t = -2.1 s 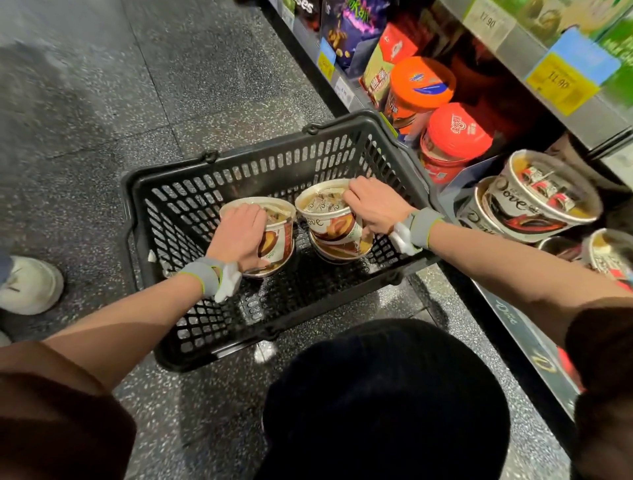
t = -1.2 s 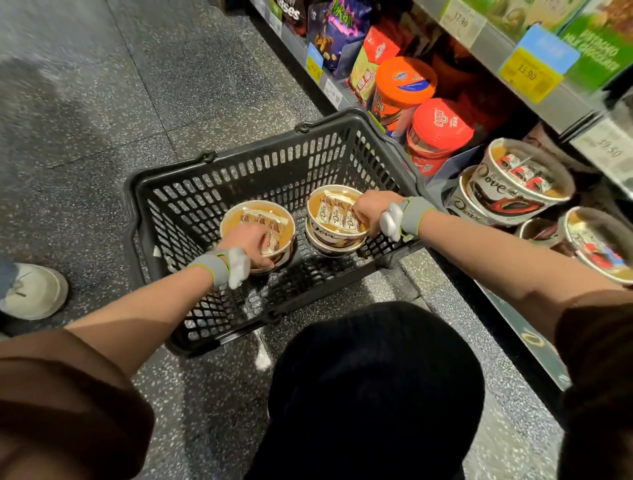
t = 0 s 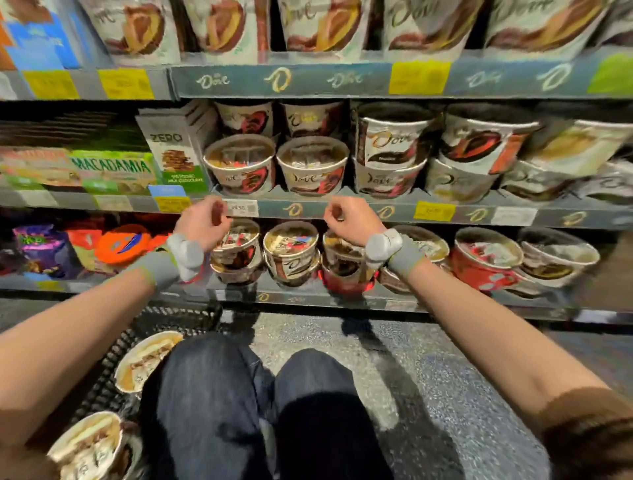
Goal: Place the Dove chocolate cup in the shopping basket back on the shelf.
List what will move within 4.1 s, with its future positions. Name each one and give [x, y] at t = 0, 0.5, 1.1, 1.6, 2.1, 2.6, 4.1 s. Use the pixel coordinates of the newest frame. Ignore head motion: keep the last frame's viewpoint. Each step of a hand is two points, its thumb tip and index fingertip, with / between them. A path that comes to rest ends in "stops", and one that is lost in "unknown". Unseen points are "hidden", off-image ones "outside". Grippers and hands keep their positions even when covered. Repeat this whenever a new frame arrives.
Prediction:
left hand: [226, 217]/[224, 213] [280, 157]/[282, 151] outside outside outside outside [519, 4]/outside
right hand: [328, 216]/[329, 221] [375, 176]/[376, 181] [450, 106]/[448, 108] [464, 94]/[463, 96] [492, 97]/[487, 98] [504, 93]/[501, 94] outside

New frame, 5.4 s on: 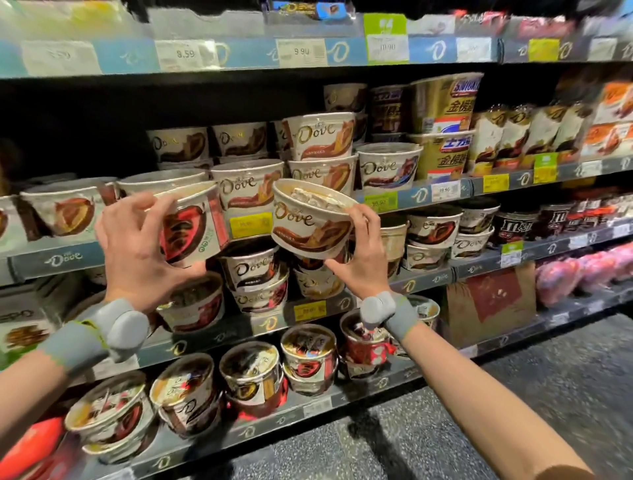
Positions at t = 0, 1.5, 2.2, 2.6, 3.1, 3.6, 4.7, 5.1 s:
white Dove cup with pink swirl: [186, 225] [119, 233] [119, 239] [118, 239] [122, 248] [126, 253] [156, 331] [183, 334]
white Dove cup with caramel swirl: [313, 219] [240, 137] [238, 140] [237, 140] [237, 144] stops
left hand: [204, 264]/[176, 194] [150, 265]/[99, 203] [143, 273]/[95, 207] [144, 275]/[95, 209] [144, 282]/[100, 215] [146, 286]/[104, 222] [183, 355]/[165, 320] [152, 355]/[118, 320]
right hand: [327, 255]/[346, 207] [272, 163]/[266, 108] [240, 152]/[264, 112] [240, 150]/[269, 108] [241, 151]/[273, 119] [250, 158]/[260, 123] [195, 299]/[195, 312] [223, 299]/[213, 314]

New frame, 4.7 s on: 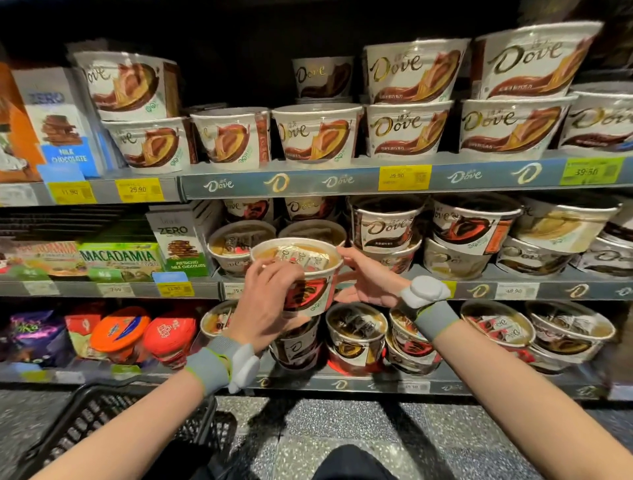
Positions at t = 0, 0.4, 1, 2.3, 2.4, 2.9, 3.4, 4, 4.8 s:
white Dove cup with pink swirl: [298, 275] [312, 281] [296, 235] [303, 220] stops
Dove dark chocolate cup: [386, 223] [386, 223] [386, 223] [386, 223] [386, 223] [386, 223] [393, 220] [397, 220] [397, 232]
Dove dark chocolate cup with orange label: [474, 222] [474, 222] [474, 222] [474, 222] [474, 222] [474, 222] [474, 222] [472, 220] [495, 230]
left hand: [320, 307]/[304, 266] [285, 296]/[256, 253] [260, 236]/[259, 223] [267, 242]/[267, 231] [274, 250]/[278, 239] [371, 261]/[372, 209] [367, 254]/[373, 225] [369, 251]/[374, 218] [374, 267]/[370, 221]
right hand: [329, 250]/[322, 262] [353, 255]/[337, 267] [332, 219]/[319, 227] [338, 246]/[343, 232] [362, 268]/[357, 263] [433, 294]/[419, 294] [448, 280]/[441, 281] [514, 205]/[510, 234] [548, 212]/[508, 226]

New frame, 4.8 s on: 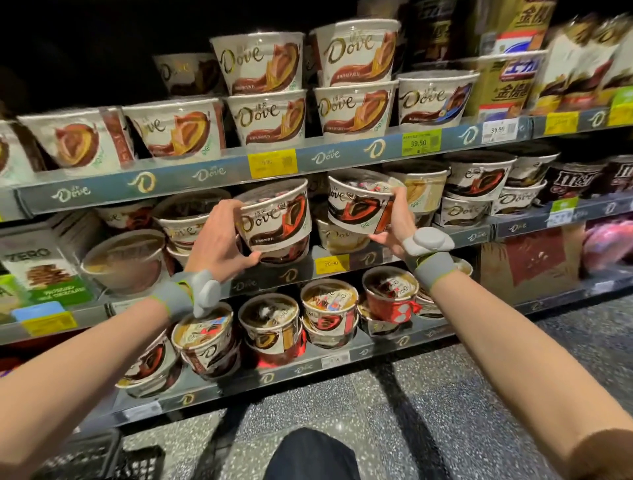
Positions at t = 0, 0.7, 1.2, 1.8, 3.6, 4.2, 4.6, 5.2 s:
Dove dark chocolate cup: [274, 215] [227, 250] [102, 323] outside outside outside stops
Dove dark chocolate cup with orange label: [362, 201] [340, 223] [252, 300] [49, 441] outside outside stops
left hand: [259, 251]/[246, 208] [216, 290]/[194, 241] [88, 384]/[47, 321] outside outside outside [112, 428]/[111, 422] [166, 401]/[159, 396]
right hand: [393, 179]/[375, 197] [384, 207]/[360, 216] [269, 255]/[257, 283] [73, 385]/[68, 404] outside [199, 389]/[202, 403] [241, 372]/[240, 382] [270, 375]/[265, 381]

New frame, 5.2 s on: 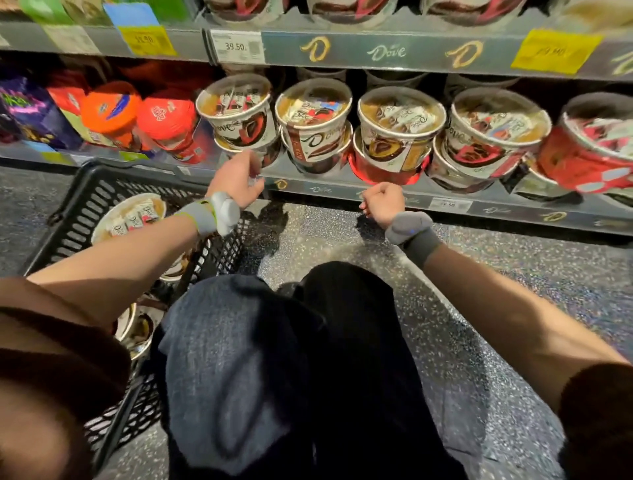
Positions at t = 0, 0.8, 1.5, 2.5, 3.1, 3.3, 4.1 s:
Dove assorted chocolate cup: [314, 118] [313, 116] [314, 131] [184, 139] outside outside [20, 308]
Dove cup with brown and gold label: [399, 128] [399, 128] [396, 128] [336, 140] [133, 153] [107, 177] [101, 208]
left hand: [262, 178]/[255, 170] [292, 110]/[310, 143] [283, 116]/[294, 152] [116, 132]/[147, 170] outside outside outside
right hand: [371, 193]/[364, 197] [426, 168]/[418, 174] [428, 115]/[415, 146] [381, 120]/[363, 135] [166, 121]/[175, 143] [145, 149]/[158, 154] [118, 169]/[141, 177]

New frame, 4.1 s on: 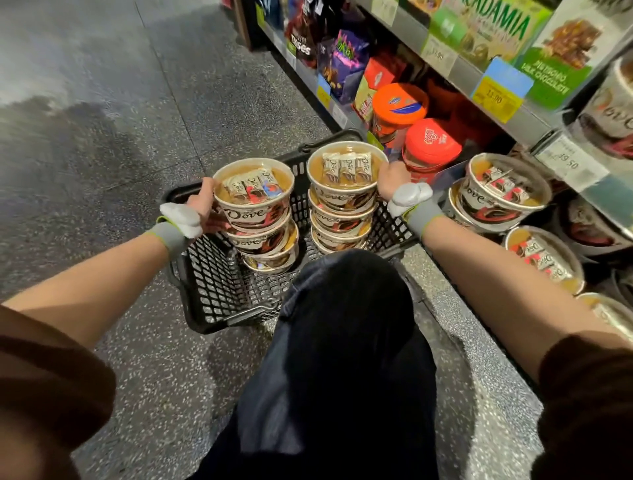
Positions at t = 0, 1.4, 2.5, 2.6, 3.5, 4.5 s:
Dove assorted cup with pink swirl: outside outside outside outside outside [573, 366]
left hand: [218, 188]/[224, 205] [335, 157]/[334, 161] [622, 328]/[601, 331] [627, 322]/[613, 324] [570, 315]/[566, 330] [564, 340]/[536, 345]
right hand: [383, 162]/[385, 175] [464, 224]/[459, 236] outside outside outside outside/[617, 437]

